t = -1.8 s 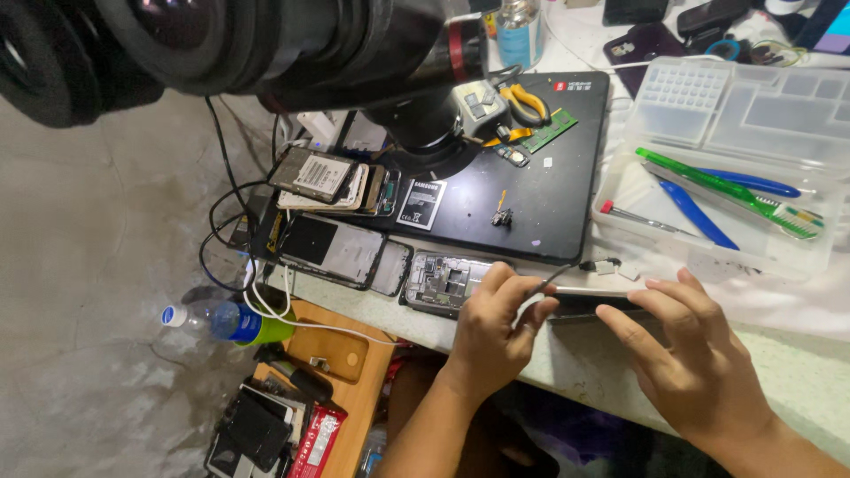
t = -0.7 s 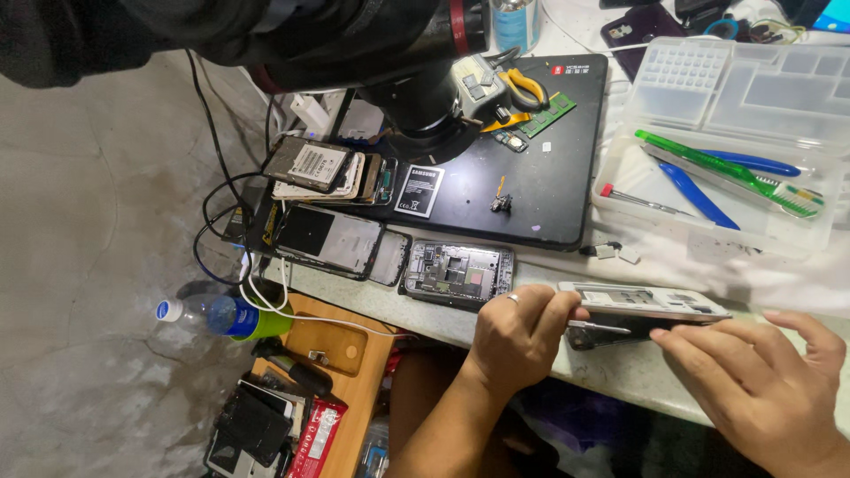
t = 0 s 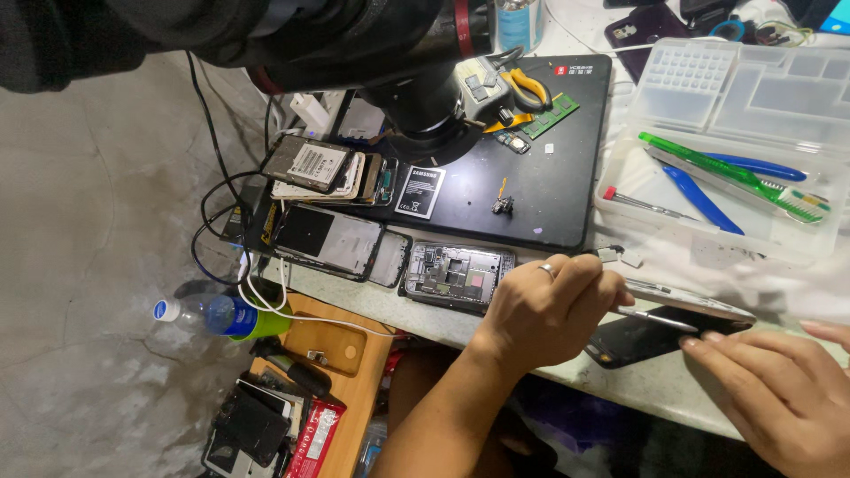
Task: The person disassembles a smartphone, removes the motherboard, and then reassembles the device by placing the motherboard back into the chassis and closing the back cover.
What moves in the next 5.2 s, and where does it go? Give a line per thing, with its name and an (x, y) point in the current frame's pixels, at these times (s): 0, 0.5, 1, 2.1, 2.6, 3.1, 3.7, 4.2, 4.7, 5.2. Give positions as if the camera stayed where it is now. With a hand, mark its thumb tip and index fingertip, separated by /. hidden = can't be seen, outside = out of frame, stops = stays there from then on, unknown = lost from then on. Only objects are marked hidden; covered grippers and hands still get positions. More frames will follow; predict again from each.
phone chassis with blue inner face: (677, 300) (684, 295) (660, 276) (660, 274) (649, 283) (664, 279) (671, 277) (671, 275) (669, 281) (663, 284)
black display panel with orange flex circuit: (657, 335) (664, 321) (657, 296) (663, 296) (661, 315) (649, 313) (617, 336) (615, 337) (616, 342) (574, 331)
thin metal pry tool: (655, 319) (655, 302) (639, 258) (680, 338) (708, 378) (672, 355) (629, 402) (623, 423) (624, 432) (566, 426)
left hand: (626, 290)/(606, 285) (625, 287)/(625, 277) (607, 254)/(610, 245) (636, 302)/(655, 270) (653, 354)/(655, 313) (625, 334)/(624, 326) (588, 369)/(591, 355) (590, 376)/(592, 359) (590, 378)/(597, 368) (532, 364)/(542, 345)
right hand: (704, 365)/(692, 341) (735, 364)/(712, 332) (712, 286)/(689, 276) (690, 271)/(683, 269) (690, 291)/(686, 282) (712, 276)/(706, 272) (716, 261)/(710, 262) (716, 263)/(710, 248) (706, 285)/(711, 290) (706, 244)/(689, 261)

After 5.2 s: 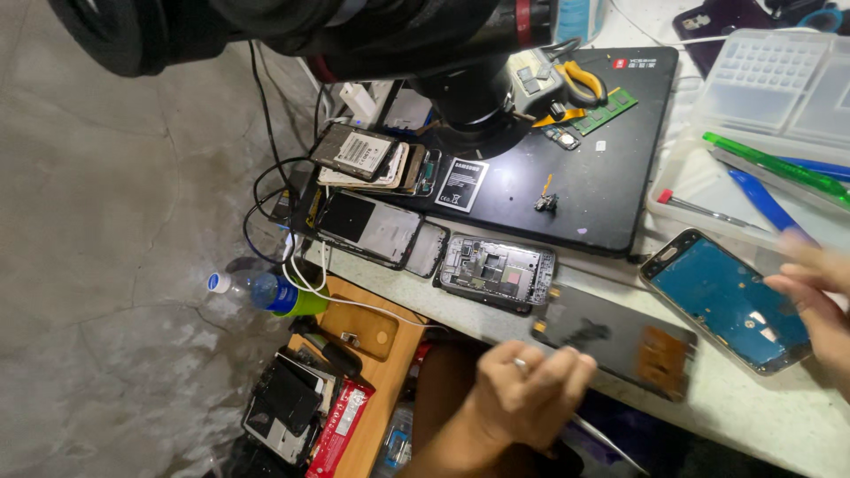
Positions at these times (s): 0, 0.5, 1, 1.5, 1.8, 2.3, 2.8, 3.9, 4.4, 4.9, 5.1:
phone chassis with blue inner face: (728, 300) (728, 300) (728, 300) (728, 300) (728, 300) (728, 300) (728, 300) (689, 323) (675, 299) (693, 312) (694, 322)
black display panel with orange flex circuit: (615, 341) (492, 271) (491, 274) (493, 277) (490, 283) (494, 279) (496, 275) (490, 266) stops
thin metal pry tool: (600, 438) (501, 347) (502, 346) (503, 343) (500, 345) (506, 343) (503, 334) (656, 357) (597, 291) (570, 284) (586, 289)
left hand: (567, 371)/(579, 353) (469, 305)/(476, 289) (469, 310)/(476, 291) (474, 308)/(479, 294) (470, 310)/(480, 293) (478, 308)/(484, 292) (477, 299)/(481, 286) (634, 331)/(641, 298) (586, 289)/(614, 263) (589, 290)/(606, 264) (585, 304)/(607, 272)
right hand: (771, 257)/(749, 274) (767, 245)/(735, 252) (755, 236)/(725, 245) (696, 306)/(688, 284) (705, 304)/(700, 285) (689, 291)/(693, 266) (683, 335)/(721, 258) (709, 326)/(692, 299) (749, 290)/(731, 261) (760, 283)/(746, 266) (761, 291)/(746, 277)

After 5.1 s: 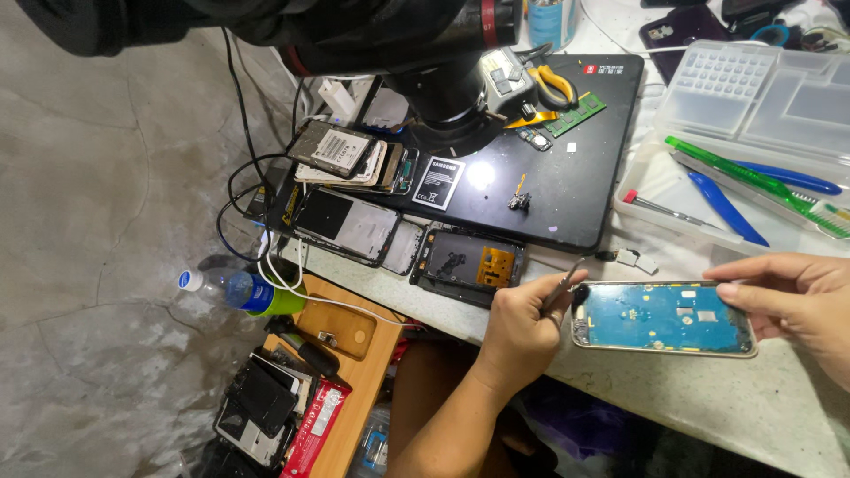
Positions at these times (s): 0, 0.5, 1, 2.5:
phone chassis with blue inner face: (663, 319) (641, 328) (641, 328) (635, 341)
thin metal pry tool: (562, 287) (497, 307) (524, 345) (563, 295)
left hand: (560, 302)/(581, 270) (540, 309)/(526, 321) (553, 341)/(531, 345) (518, 323)/(537, 294)
right hand: (728, 290)/(714, 278) (722, 301)/(733, 286) (744, 258)/(747, 276) (640, 382)/(622, 299)

